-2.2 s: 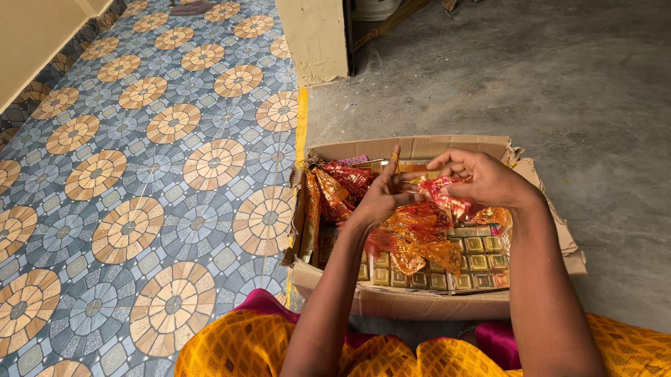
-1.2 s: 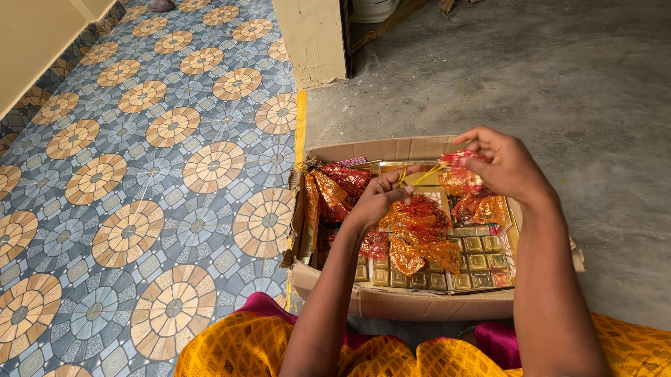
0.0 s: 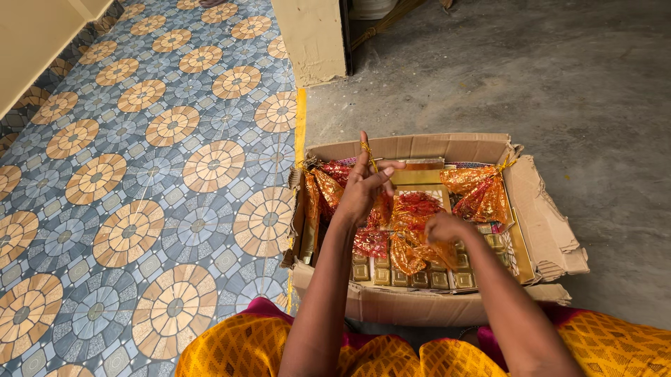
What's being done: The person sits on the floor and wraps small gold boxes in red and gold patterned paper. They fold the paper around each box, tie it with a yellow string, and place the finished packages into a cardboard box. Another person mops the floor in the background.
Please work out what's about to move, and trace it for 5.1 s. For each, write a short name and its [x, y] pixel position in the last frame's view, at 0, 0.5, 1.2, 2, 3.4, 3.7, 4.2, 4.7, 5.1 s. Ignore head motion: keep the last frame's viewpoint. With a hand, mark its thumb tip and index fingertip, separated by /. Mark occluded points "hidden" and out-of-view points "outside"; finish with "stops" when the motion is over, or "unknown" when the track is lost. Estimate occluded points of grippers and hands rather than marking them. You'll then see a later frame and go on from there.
orange and gold drawstring pouch: [441, 249] [475, 201] [483, 207] [485, 207] [419, 199] hidden hidden hidden hidden
red and gold drawstring pouch: hidden hidden hidden hidden hidden [428, 209] [450, 192] [451, 190] [455, 189]
bunch of red and orange pouches: hidden hidden hidden hidden hidden hidden [392, 212] [399, 205] [376, 204]
left hand: [389, 170]/[360, 133] [406, 181]/[385, 139] [412, 184]/[397, 153] [405, 190]/[396, 154] [377, 160]/[390, 157] [377, 165]/[365, 141] [406, 177]/[394, 152] [389, 177]/[395, 155] [376, 168]/[366, 148]
right hand: [427, 244]/[427, 240] [447, 186]/[442, 191] [449, 190]/[445, 193] [440, 184]/[445, 190] [423, 222]/[421, 218] [428, 198]/[427, 201] [440, 177]/[437, 179] [443, 174]/[443, 177] [447, 176]/[448, 179]

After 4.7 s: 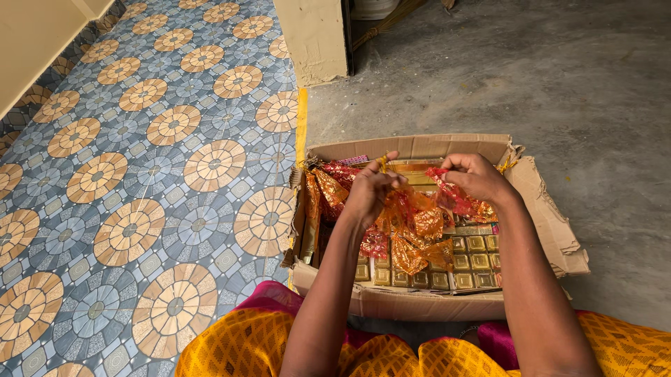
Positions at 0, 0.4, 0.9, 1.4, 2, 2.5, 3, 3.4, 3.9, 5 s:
bunch of red and orange pouches: [398, 207] [374, 206] [396, 213] [392, 211] [388, 234] [393, 231] [413, 229] [419, 216] [479, 177] [478, 181]
left hand: [389, 179]/[395, 157] [376, 170]/[366, 149] [382, 170]/[380, 154] [382, 173]/[382, 152] [415, 177]/[413, 192] [394, 181]/[386, 172] [416, 209]/[399, 171] [428, 211]/[415, 189] [443, 239]/[438, 212] [400, 226]/[394, 216]
right hand: [443, 177]/[443, 179] [447, 179]/[448, 181] [432, 183]/[434, 184] [432, 185]/[433, 186] [401, 212]/[398, 148] [400, 199]/[397, 197] [405, 181]/[403, 186] [445, 166]/[435, 159] [511, 164]/[515, 160] [510, 161]/[521, 146]

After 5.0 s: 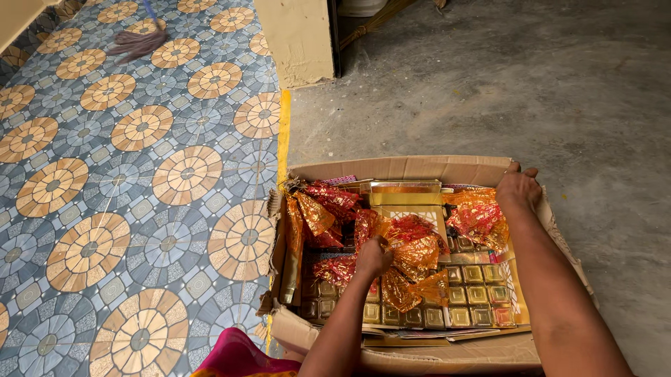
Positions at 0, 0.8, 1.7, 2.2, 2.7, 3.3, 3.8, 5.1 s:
bunch of red and orange pouches: [478, 215] [492, 246] stops
orange and gold drawstring pouch: [417, 253] [404, 255] [393, 235] [422, 208] [441, 199] [379, 268] [322, 259] hidden
orange and gold drawstring pouch: hidden hidden hidden hidden hidden [413, 268] [405, 260] [405, 245]
left hand: [391, 253]/[384, 242] [373, 239]/[372, 227] [361, 250]/[364, 226] [385, 249]/[388, 226] [402, 249]/[398, 256] [358, 227]/[368, 216] [378, 249]/[347, 200] [390, 242]/[373, 249]
right hand: [508, 182]/[520, 166] [403, 261]/[425, 229] [402, 222]/[398, 229] [432, 205]/[423, 207] [450, 192]/[439, 198] [401, 263]/[403, 258] [418, 257]/[419, 256] [418, 225]/[416, 222]

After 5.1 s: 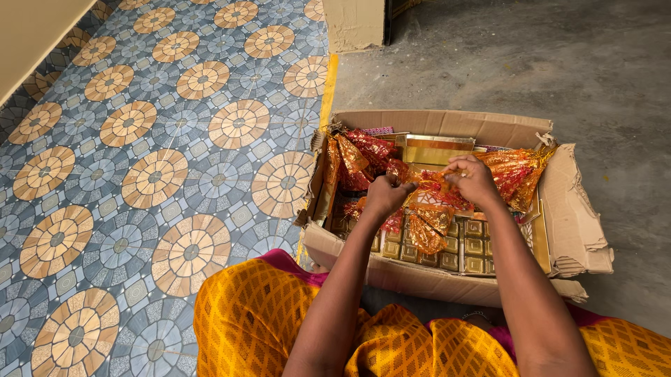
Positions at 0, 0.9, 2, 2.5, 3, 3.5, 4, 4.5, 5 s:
orange and gold drawstring pouch: hidden [413, 208] [456, 173] [469, 175] [421, 190] hidden hidden hidden hidden
orange and gold drawstring pouch: hidden hidden [434, 218] [434, 218] [434, 218] [426, 209] [454, 191] [450, 192] [463, 188]
bunch of orange and red pouches: hidden [347, 185] [374, 182] [401, 210] [390, 213] [348, 198] [358, 195] [359, 202] [365, 206]
left hand: [419, 182]/[402, 189] [378, 165]/[356, 145] [419, 196]/[420, 176] [405, 182]/[406, 182] [383, 165]/[384, 169] [385, 167]/[365, 148] [405, 190]/[380, 149] [422, 186]/[394, 147] [414, 185]/[401, 153]
right hand: [446, 176]/[445, 174] [417, 222]/[419, 222] [466, 167]/[467, 163] [478, 166]/[480, 163] [433, 189]/[432, 187] [435, 217]/[438, 217] [460, 177]/[456, 176] [456, 178]/[455, 175] [463, 170]/[460, 170]

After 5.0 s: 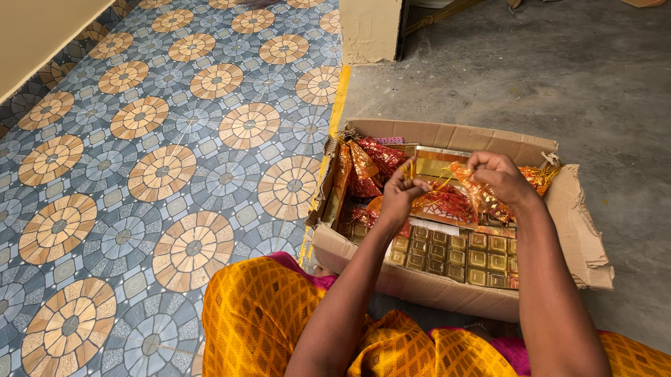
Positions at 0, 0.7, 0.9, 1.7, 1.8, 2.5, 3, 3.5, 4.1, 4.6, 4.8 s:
orange and gold drawstring pouch: [477, 191] [443, 180] [432, 184] hidden hidden hidden hidden hidden hidden hidden hidden
bunch of orange and red pouches: [375, 207] [410, 227] [423, 222] [398, 210] [401, 212] [422, 224] [411, 227] [409, 234] [429, 229] [395, 235] [389, 229]
red and gold drawstring pouch: hidden hidden hidden [456, 186] [464, 191] [464, 191] [471, 186] [471, 187] [456, 184] [478, 179] [450, 184]
left hand: [425, 189]/[414, 158] [431, 192]/[419, 199] [423, 186]/[433, 188] [396, 170]/[388, 154] [405, 171]/[398, 154] [432, 190]/[435, 186] [424, 196]/[431, 184] [435, 194]/[430, 199] [443, 198]/[442, 192] [425, 190]/[415, 184] [414, 186]/[396, 199]
right hand: [474, 177]/[472, 176] [452, 171]/[449, 167] [439, 175]/[435, 172] [459, 172]/[455, 172] [460, 172]/[457, 171] [460, 170]/[454, 171] [469, 165]/[465, 166] [470, 166]/[464, 167] [456, 167]/[452, 168] [475, 164]/[473, 164] [456, 171]/[452, 170]

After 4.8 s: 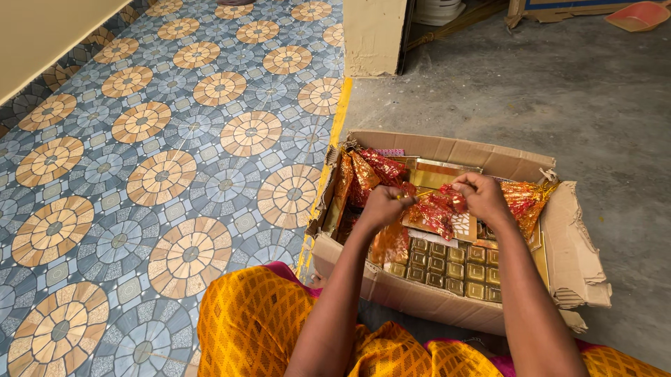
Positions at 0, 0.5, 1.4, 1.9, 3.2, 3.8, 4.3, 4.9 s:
bunch of orange and red pouches: [390, 243] [373, 220] [439, 232] [441, 234] [439, 237] [434, 233] [422, 228] [428, 230]
red and gold drawstring pouch: [451, 199] [456, 218] [467, 256] stops
red and gold drawstring pouch: hidden hidden [493, 188] [486, 191] [483, 192] [506, 191] [489, 191] [488, 195]
left hand: [415, 200]/[398, 213] [360, 169]/[367, 161] [433, 198]/[425, 171] [426, 192]/[429, 183] [432, 198]/[434, 194] [421, 198]/[420, 195] [408, 187]/[406, 179] [414, 195]/[414, 181]
right hand: [456, 186]/[453, 186] [394, 260]/[389, 244] [510, 166]/[515, 181] [503, 171]/[508, 186] [501, 171]/[512, 188] [530, 164]/[542, 184] [505, 164]/[516, 192] [506, 170]/[510, 196]

